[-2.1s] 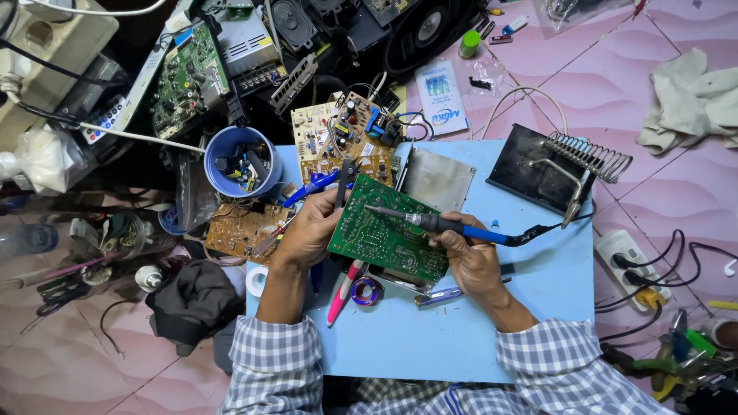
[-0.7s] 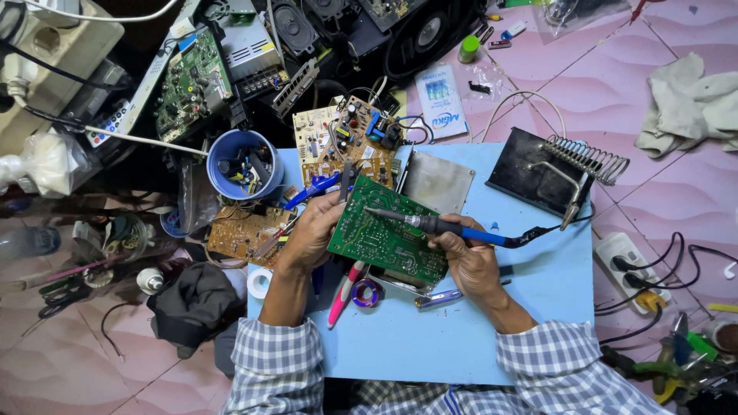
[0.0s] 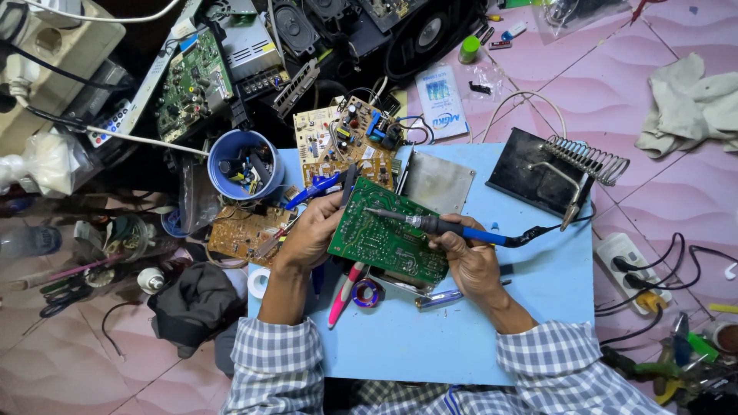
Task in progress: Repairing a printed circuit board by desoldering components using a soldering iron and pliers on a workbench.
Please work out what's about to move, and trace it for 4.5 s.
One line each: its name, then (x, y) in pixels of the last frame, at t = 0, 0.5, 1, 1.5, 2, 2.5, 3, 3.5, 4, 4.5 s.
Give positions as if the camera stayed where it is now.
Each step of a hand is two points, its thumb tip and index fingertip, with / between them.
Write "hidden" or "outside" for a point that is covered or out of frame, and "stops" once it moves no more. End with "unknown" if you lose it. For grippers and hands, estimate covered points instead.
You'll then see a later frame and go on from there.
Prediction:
green circuit board: (387, 233) (388, 230) (404, 230) (412, 225) (434, 218) (446, 208) (439, 217) (461, 229) (441, 223) (450, 230)
blue-handled soldering iron: (453, 229) (456, 229) (485, 228) (467, 230) (482, 215) (499, 205) (492, 209) (501, 217) (490, 212) (494, 216)
metal tweezers: (347, 188) (343, 189) (339, 189) (343, 172) (334, 177) (340, 181) (341, 255) (371, 271) (384, 276) (317, 252)
left hand: (358, 209)/(370, 206) (354, 207)/(362, 211) (358, 205)/(362, 206) (369, 188)/(361, 199) (352, 184)/(363, 187) (354, 193)/(364, 172) (370, 249)/(363, 231) (390, 272)/(372, 267) (414, 253)/(397, 254) (327, 247)/(332, 239)
right hand: (445, 233)/(443, 219) (449, 231)/(447, 219) (472, 231)/(476, 212) (420, 270)/(443, 223) (444, 266)/(468, 211) (483, 265)/(492, 193) (481, 273)/(484, 196) (503, 278)/(487, 201) (488, 282)/(486, 201) (498, 280)/(486, 200)

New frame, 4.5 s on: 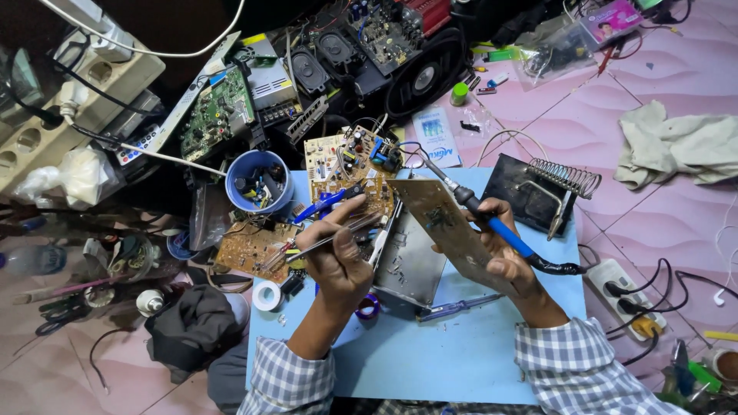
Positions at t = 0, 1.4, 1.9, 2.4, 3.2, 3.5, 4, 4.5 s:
green circuit board: (447, 232) (439, 238) (435, 237) (431, 237) (430, 241) (421, 234) (402, 234) (403, 238)
blue-handled soldering iron: (487, 218) (483, 226) (482, 227) (482, 230) (481, 231) (471, 242) (443, 258) (447, 253)
metal tweezers: (331, 240) (361, 256) (360, 257) (358, 260) (370, 263) (339, 241) (317, 231) (310, 232)
left hand: (340, 234)/(343, 229) (392, 242)/(380, 229) (394, 243)/(380, 230) (394, 245)/(378, 232) (400, 241)/(388, 232) (369, 217)/(371, 208) (344, 215)/(352, 204) (348, 213)/(355, 205)
right hand: (493, 273)/(479, 207) (497, 301)/(481, 216) (489, 308)/(480, 221) (482, 309)/(482, 222) (467, 308)/(478, 226) (426, 297)/(460, 237) (405, 289)/(429, 256) (427, 280)/(435, 253)

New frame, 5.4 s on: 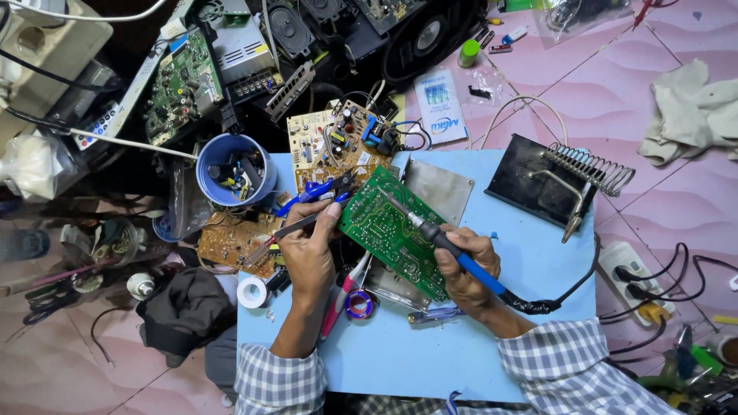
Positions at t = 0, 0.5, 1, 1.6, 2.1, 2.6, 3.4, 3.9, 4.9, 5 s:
green circuit board: (395, 231) (395, 232) (395, 230) (394, 230) (398, 228) (401, 225) (398, 226) (404, 225) (432, 214) (432, 214)
blue-handled soldering iron: (452, 250) (448, 251) (439, 254) (439, 253) (439, 252) (441, 251) (442, 251) (442, 245) (483, 208) (483, 208)
metal tweezers: (294, 227) (294, 227) (294, 227) (293, 226) (311, 180) (318, 184) (314, 188) (310, 193) (338, 267) (336, 231)
left hand: (334, 203)/(328, 203) (335, 203)/(329, 204) (336, 204)/(330, 204) (327, 205)/(331, 202) (330, 175)/(334, 173) (343, 178)/(342, 174) (339, 181)/(341, 179) (339, 185)/(341, 183) (370, 248)/(367, 233) (356, 221)/(367, 216)
right hand: (440, 248)/(449, 238) (432, 247)/(441, 241) (424, 253)/(433, 245) (424, 253)/(431, 244) (422, 251)/(431, 241) (427, 248)/(434, 240) (427, 247)/(432, 238) (397, 271)/(420, 227) (449, 271)/(478, 194) (451, 272)/(478, 193)

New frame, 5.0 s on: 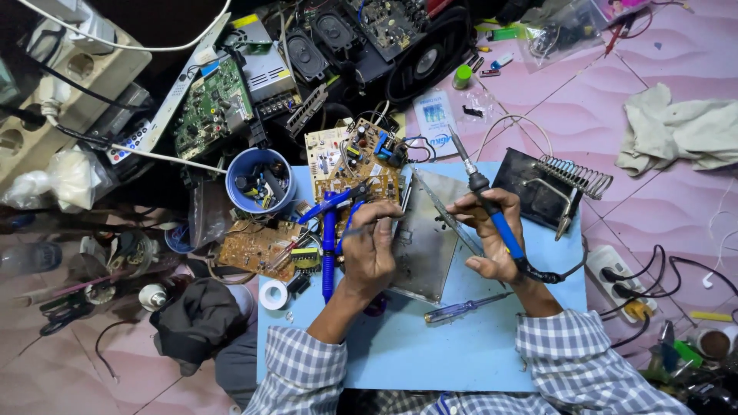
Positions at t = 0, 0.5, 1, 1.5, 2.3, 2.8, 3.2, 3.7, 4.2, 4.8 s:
green circuit board: (445, 216) (430, 233) (447, 215) (446, 215) (440, 225) (438, 225) (425, 228) (437, 234) (443, 279) (445, 285)
blue-handled soldering iron: (490, 209) (470, 226) (491, 207) (490, 207) (481, 214) (480, 214) (466, 234) (512, 229) (550, 220) (562, 227)
metal tweezers: (367, 228) (369, 206) (354, 206) (369, 224) (353, 220) (352, 218) (378, 197) (367, 188) (368, 212) (366, 212)
left hand: (385, 219)/(393, 215) (392, 208)/(397, 209) (365, 211)/(375, 179) (387, 214)/(384, 207) (378, 215)/(377, 209) (368, 211)/(372, 210) (396, 207)/(402, 208) (391, 208)/(397, 208) (384, 236)/(399, 233) (385, 242)/(399, 232)
right hand: (464, 266)/(485, 196) (436, 280)/(460, 215) (462, 262)/(485, 194) (463, 260)/(483, 193) (455, 273)/(472, 200) (456, 277)/(472, 204) (428, 275)/(453, 224) (506, 262)/(498, 216) (572, 244)/(546, 200) (598, 253)/(561, 210)

